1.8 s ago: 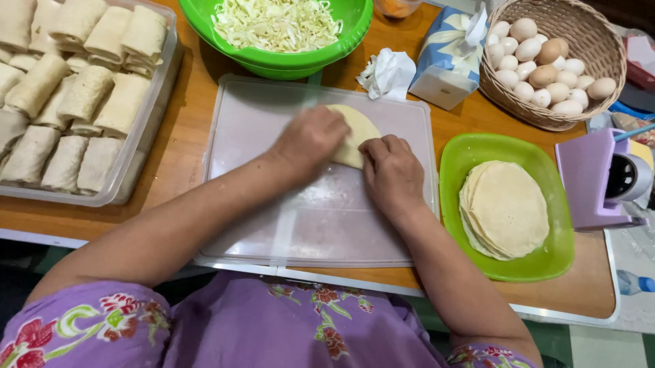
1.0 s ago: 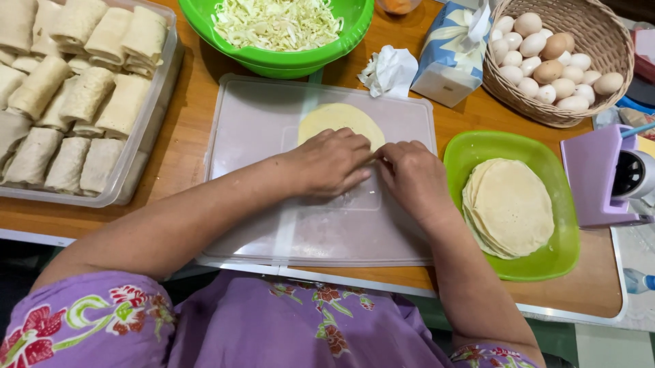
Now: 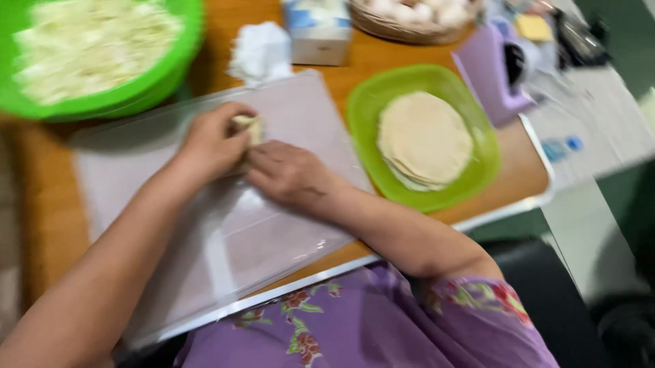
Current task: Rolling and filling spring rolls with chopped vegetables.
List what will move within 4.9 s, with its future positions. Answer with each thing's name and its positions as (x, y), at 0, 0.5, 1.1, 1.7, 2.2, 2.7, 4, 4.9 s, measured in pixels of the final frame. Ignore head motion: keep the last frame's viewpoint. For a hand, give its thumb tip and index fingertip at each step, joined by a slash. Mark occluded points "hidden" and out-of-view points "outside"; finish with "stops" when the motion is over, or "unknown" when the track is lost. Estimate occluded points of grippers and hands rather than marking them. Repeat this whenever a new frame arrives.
pale wrapper folded into a spring roll: (247, 138) (246, 138) (242, 147) (228, 154) (232, 153) (231, 156) (198, 151) (211, 159)
left hand: (244, 132)/(251, 115) (250, 138)/(244, 124) (241, 135)/(253, 121) (240, 116)/(251, 116) (246, 106)/(251, 107) (252, 118)/(256, 108) (262, 225)/(245, 170) (256, 213)/(227, 185)
right hand: (259, 183)/(261, 176) (257, 184)/(255, 177) (253, 189)/(243, 177) (256, 193)/(249, 184) (255, 190)/(245, 179) (257, 190)/(247, 178) (240, 152)/(210, 144) (190, 151)/(182, 147)

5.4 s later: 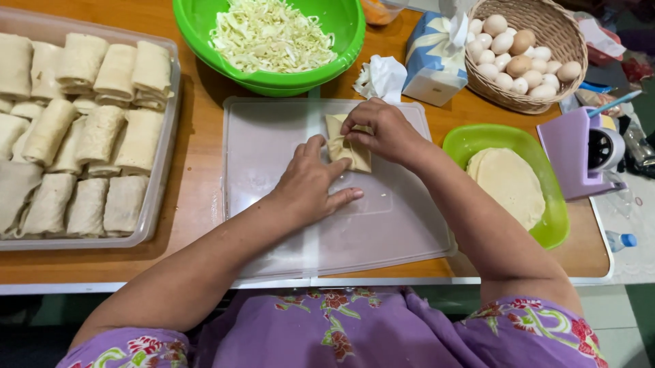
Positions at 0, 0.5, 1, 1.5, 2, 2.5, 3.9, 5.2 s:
pale wrapper folded into a spring roll: (348, 143) (351, 145) (356, 142) (358, 141) (358, 142) (358, 143) (348, 134) (346, 117)
left hand: (358, 197)/(349, 165) (352, 202)/(347, 174) (352, 203)/(345, 180) (349, 173)/(351, 155) (348, 182)/(346, 161) (349, 177)/(346, 161) (339, 129)/(338, 128) (338, 106)/(335, 102)
right hand: (350, 141)/(347, 132) (358, 150)/(356, 141) (375, 157)/(360, 139) (369, 168)/(363, 149) (365, 179)/(363, 150) (364, 179)/(361, 154) (362, 140)/(364, 132) (353, 110)/(356, 106)

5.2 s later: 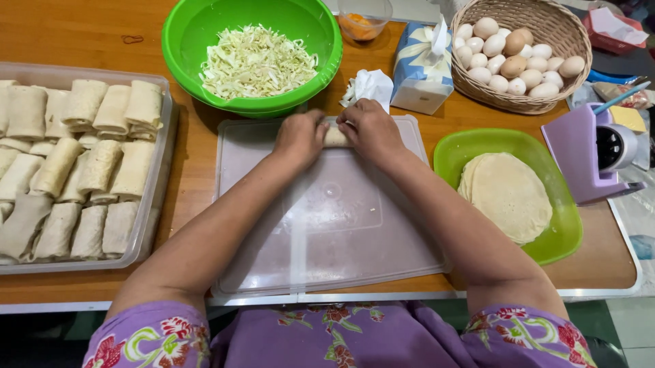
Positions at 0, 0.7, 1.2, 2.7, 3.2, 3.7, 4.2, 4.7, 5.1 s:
pale wrapper folded into a spring roll: (336, 134) (338, 143) (333, 172) (281, 146) outside (5, 143) (8, 139) (17, 136) (9, 146)
left hand: (327, 124)/(325, 120) (335, 145)/(330, 129) (322, 175)/(324, 167) (286, 147)/(289, 141) outside (3, 134)/(9, 139) (4, 126)/(7, 128) (15, 124)/(16, 128) (4, 136)/(10, 146)
right hand: (341, 127)/(344, 122) (347, 142)/(345, 125) (343, 169)/(341, 160) (356, 156)/(351, 134) (348, 188)/(341, 167) (351, 189)/(343, 169) (349, 191)/(343, 175) (349, 191)/(343, 177) (352, 195)/(345, 180)

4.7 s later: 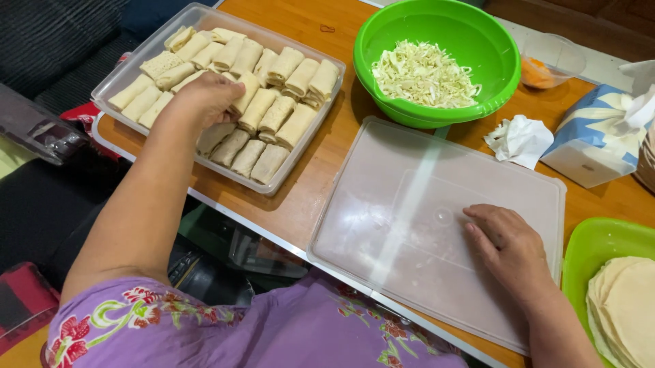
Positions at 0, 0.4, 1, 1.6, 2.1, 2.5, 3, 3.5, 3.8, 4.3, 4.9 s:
pale wrapper folded into a spring roll: (244, 92) (234, 97) (243, 98) (243, 98) (288, 121) hidden hidden hidden hidden hidden hidden
round pale spring roll wrapper: (630, 312) (630, 312) (630, 312) (630, 312) (630, 312) (630, 312) (630, 312) (651, 324) (646, 319) stops
left hand: (244, 84)/(241, 88) (234, 90)/(231, 98) (240, 93)/(233, 101) (235, 85)/(226, 90) (404, 105)/(403, 81) (624, 264)/(644, 246) (643, 260)/(645, 245) (641, 266)/(633, 257) (638, 255)/(628, 252) (642, 262)/(635, 255) (639, 252)/(630, 250)
right hand: (471, 228)/(470, 213) (473, 233)/(471, 216) (474, 234)/(472, 220) (475, 234)/(475, 220) (477, 227)/(480, 214) outside outside outside outside outside outside

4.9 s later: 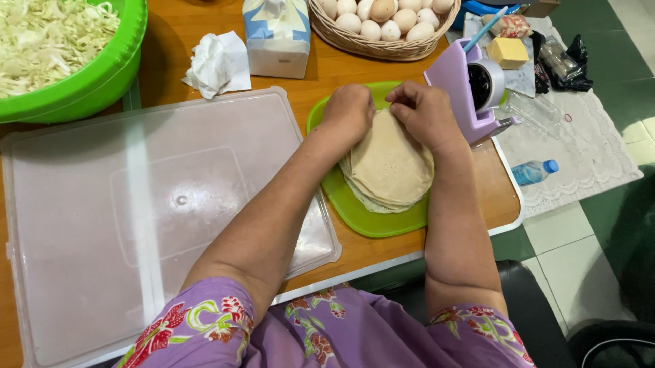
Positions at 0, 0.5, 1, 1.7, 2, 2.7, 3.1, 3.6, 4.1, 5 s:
round pale spring roll wrapper: (389, 156) (388, 156) (391, 155) (388, 157) (389, 157) (388, 155) (390, 154) (392, 145) (396, 142) (219, 167)
left hand: (371, 105)/(367, 107) (372, 102)/(371, 104) (380, 126)/(377, 115) (384, 130)/(375, 117) (374, 132)/(371, 126) (377, 126)/(373, 125) (378, 142)/(370, 131) (388, 128)/(385, 130) (383, 142)/(379, 142) (160, 166)/(183, 155)
right hand: (394, 107)/(394, 98) (400, 102)/(397, 92) (401, 102)/(398, 88) (397, 116)/(394, 113) (399, 114)/(395, 113) (398, 116)/(397, 116) (399, 115)/(397, 114) (408, 105)/(403, 103) (425, 95)/(419, 90) (248, 153)/(241, 145)

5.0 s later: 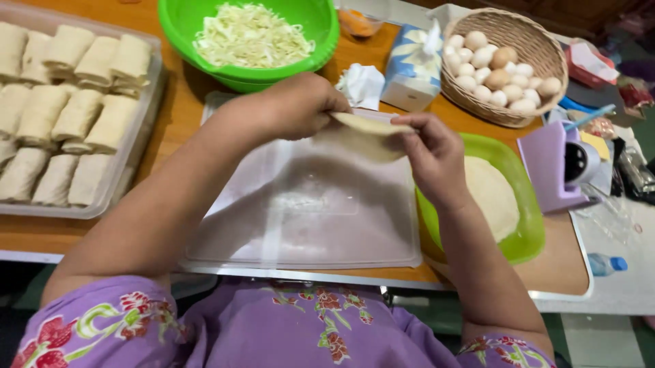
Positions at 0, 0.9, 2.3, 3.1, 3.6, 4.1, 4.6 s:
round pale spring roll wrapper: (366, 139) (319, 178) (319, 174) (321, 179) (320, 176) (317, 162) (327, 164)
left hand: (329, 126)/(342, 124) (302, 153)/(297, 145) (295, 131)/(296, 114) (309, 138)/(315, 124) (302, 135)/(312, 119) (289, 130)/(289, 124) (303, 175)/(304, 156)
right hand: (399, 133)/(393, 126) (343, 153)/(349, 147) (354, 143)/(355, 129) (340, 155)/(340, 140) (353, 141)/(351, 129) (307, 212)/(305, 195) (338, 171)/(332, 170)

